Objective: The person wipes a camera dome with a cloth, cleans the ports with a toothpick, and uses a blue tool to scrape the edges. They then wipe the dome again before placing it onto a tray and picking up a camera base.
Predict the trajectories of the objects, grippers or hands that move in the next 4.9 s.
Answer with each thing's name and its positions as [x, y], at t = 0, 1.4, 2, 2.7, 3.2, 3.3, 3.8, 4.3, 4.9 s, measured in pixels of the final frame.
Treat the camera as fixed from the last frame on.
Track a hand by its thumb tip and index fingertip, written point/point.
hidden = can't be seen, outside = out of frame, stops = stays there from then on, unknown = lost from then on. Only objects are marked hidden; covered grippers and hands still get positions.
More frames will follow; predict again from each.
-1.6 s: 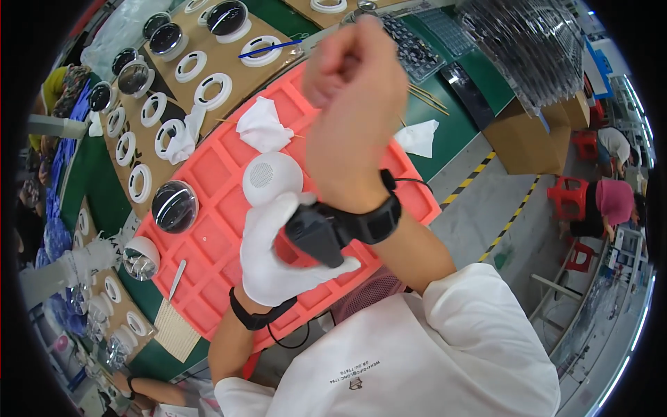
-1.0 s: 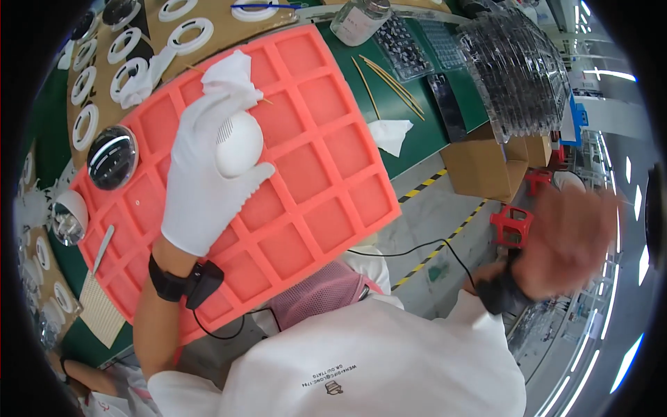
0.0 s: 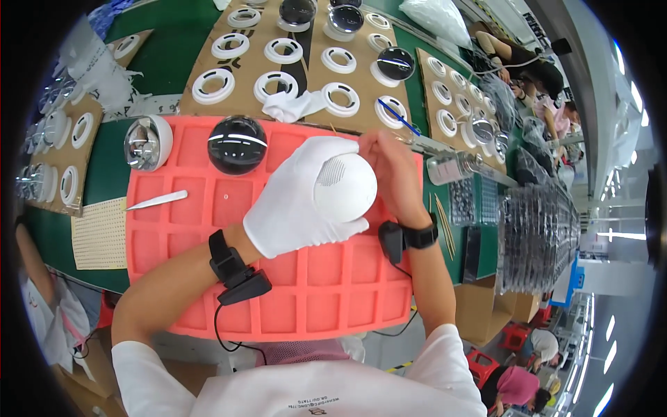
white camera housing with clear dome: [344, 188] [335, 183] [344, 181] [352, 227] [346, 222] [349, 223] [348, 222] [351, 216] [353, 212]
blue plastic scraping tool: [398, 116] [398, 116] [398, 116] [398, 116] [398, 116] [398, 113] [429, 126] [388, 197] [367, 205]
left hand: [356, 223]/[352, 149] [327, 165]/[337, 149] [364, 221]/[355, 149] [356, 237]/[372, 208] [343, 246]/[362, 209] [342, 248]/[365, 211] [346, 243]/[378, 203] [351, 250]/[370, 198] [357, 254]/[370, 193]
right hand: [386, 134]/[365, 148] [356, 159]/[331, 186] [376, 151]/[353, 193] [430, 196]/[429, 197] [420, 148]/[419, 139] [409, 128]/[407, 116] [430, 129]/[421, 114] [442, 143]/[429, 164] [461, 174]/[421, 200]

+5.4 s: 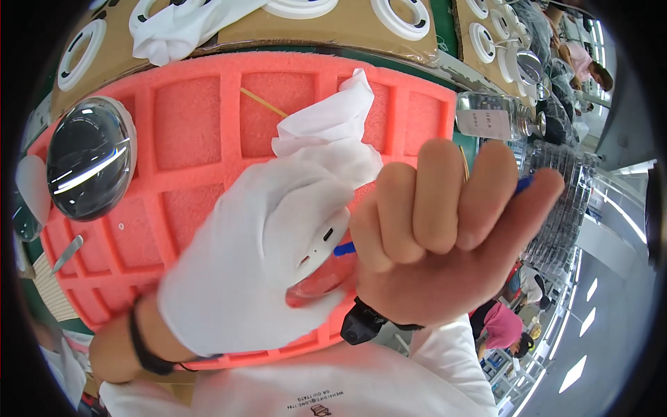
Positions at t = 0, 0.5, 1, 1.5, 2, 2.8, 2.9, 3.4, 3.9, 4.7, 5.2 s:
white camera housing with clear dome: [318, 255] [318, 248] [316, 257] [308, 270] [321, 260] [320, 258] [320, 260] [319, 261] [324, 259] [326, 246] [334, 254]
blue plastic scraping tool: [346, 249] [356, 242] [334, 246] [510, 145] [344, 233] [333, 254] [337, 246] [288, 256] [328, 257] [334, 242] [343, 249]
left hand: [329, 274]/[349, 196] [340, 265]/[352, 199] [324, 274]/[340, 206] [334, 281]/[354, 218] [330, 272]/[340, 202] [327, 279]/[335, 205] [326, 277]/[336, 204] [330, 277]/[343, 199] [329, 275]/[336, 200] [337, 266]/[345, 196] [335, 266]/[342, 197]
right hand: [550, 178]/[472, 238] [533, 134]/[478, 203] [543, 194]/[474, 249] [519, 119]/[455, 242] [478, 123]/[456, 193] [479, 135]/[456, 212] [481, 132]/[456, 205] [536, 176]/[442, 279] [527, 188]/[466, 260] [526, 130]/[478, 225] [488, 104]/[462, 198]

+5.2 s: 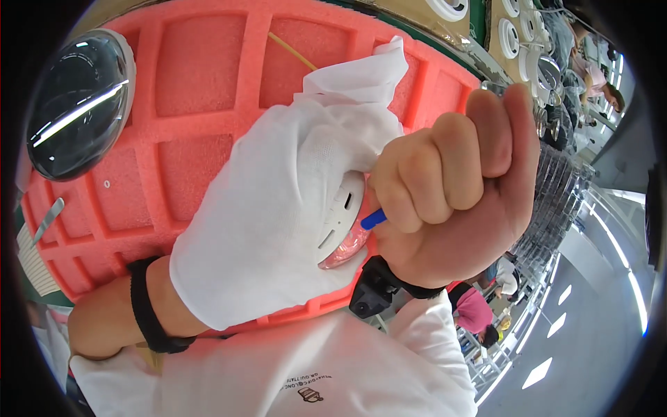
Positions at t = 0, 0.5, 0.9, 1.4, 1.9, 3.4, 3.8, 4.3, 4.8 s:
white camera housing with clear dome: [342, 221] [327, 225] [331, 205] [332, 205] [338, 202] [323, 204] [313, 207] [312, 206] [318, 205]
blue plastic scraping tool: [374, 219] [326, 248] [357, 209] [361, 216] [402, 207] [440, 192] [397, 203] [374, 192] [399, 251]
left hand: [338, 233]/[361, 160] [346, 230]/[363, 168] [350, 235]/[360, 155] [356, 233]/[359, 157] [348, 242]/[386, 135] [312, 232]/[351, 147] [310, 224]/[354, 160] [310, 228]/[349, 150] [317, 223]/[380, 149]
right hand: [531, 99]/[495, 183] [581, 160]/[462, 277] [559, 114]/[509, 193] [542, 92]/[495, 184] [538, 87]/[501, 158] [398, 199]/[397, 197] [373, 204]/[374, 197] [369, 197]/[376, 182] [387, 233]/[392, 225]

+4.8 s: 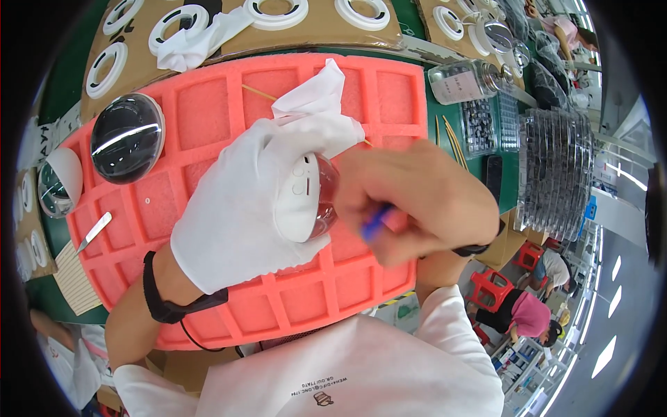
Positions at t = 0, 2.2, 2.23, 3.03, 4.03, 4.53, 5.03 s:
white camera housing with clear dome: [304, 198] [320, 216] [319, 213] [312, 222] [321, 219] [327, 215] [326, 206]
blue plastic scraping tool: [376, 221] [339, 192] [339, 195] [465, 151] [435, 104] [339, 195] [343, 191]
left hand: [313, 219]/[335, 141] [324, 211]/[319, 168] [320, 210]/[317, 164] [330, 222]/[326, 167] [339, 213]/[318, 183] [330, 213]/[330, 143] [335, 213]/[327, 145]
right hand: [365, 210]/[358, 195] [444, 65]/[412, 119] [441, 66]/[409, 119] [502, 118]/[412, 192] [452, 92]/[390, 183] [476, 80]/[419, 138] [468, 71]/[417, 127]

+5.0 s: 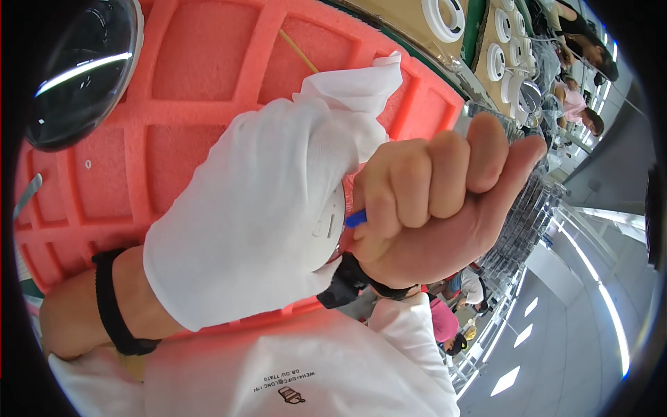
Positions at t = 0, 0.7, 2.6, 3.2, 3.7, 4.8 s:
white camera housing with clear dome: [327, 227] [328, 230] [310, 217] [308, 233] [314, 232] [316, 229]
blue plastic scraping tool: [356, 219] [350, 216] [334, 241] [334, 242] [334, 243] [325, 256]
left hand: [327, 229]/[358, 158] [325, 231]/[363, 155] [317, 226]/[348, 165] [299, 222]/[319, 180] [304, 219]/[334, 173] [321, 218]/[324, 176]
right hand: [537, 165]/[478, 200] [542, 175]/[472, 206] [542, 142]/[452, 201] [552, 133]/[471, 198] [549, 142]/[467, 195] [603, 192]/[496, 245]

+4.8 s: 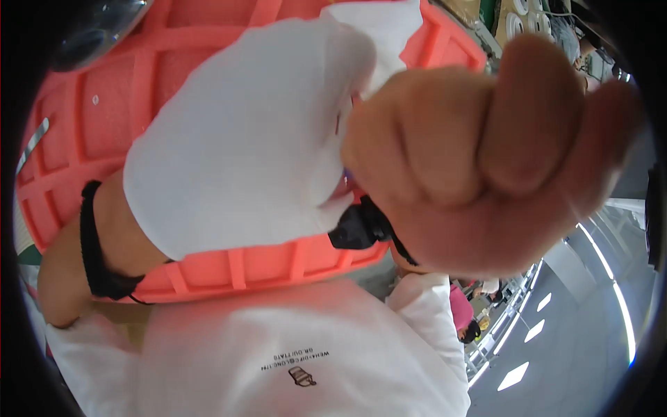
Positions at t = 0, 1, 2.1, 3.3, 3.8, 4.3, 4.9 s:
white camera housing with clear dome: [338, 172] [360, 170] [352, 161] [339, 179] [344, 178] [343, 185] [348, 177]
blue plastic scraping tool: [347, 173] [377, 145] [367, 131] [341, 173] [346, 159] [337, 169] [356, 175]
left hand: [344, 163]/[348, 113] [325, 153]/[340, 105] [330, 155]/[346, 107] [324, 167]/[362, 101] [328, 169]/[367, 99] [324, 168]/[350, 105] [331, 167]/[376, 99]
right hand: [628, 104]/[541, 150] [573, 82]/[527, 117] [549, 50]/[503, 94] [596, 60]/[529, 129] [580, 42]/[519, 126] [597, 60]/[525, 137] [574, 72]/[516, 144]

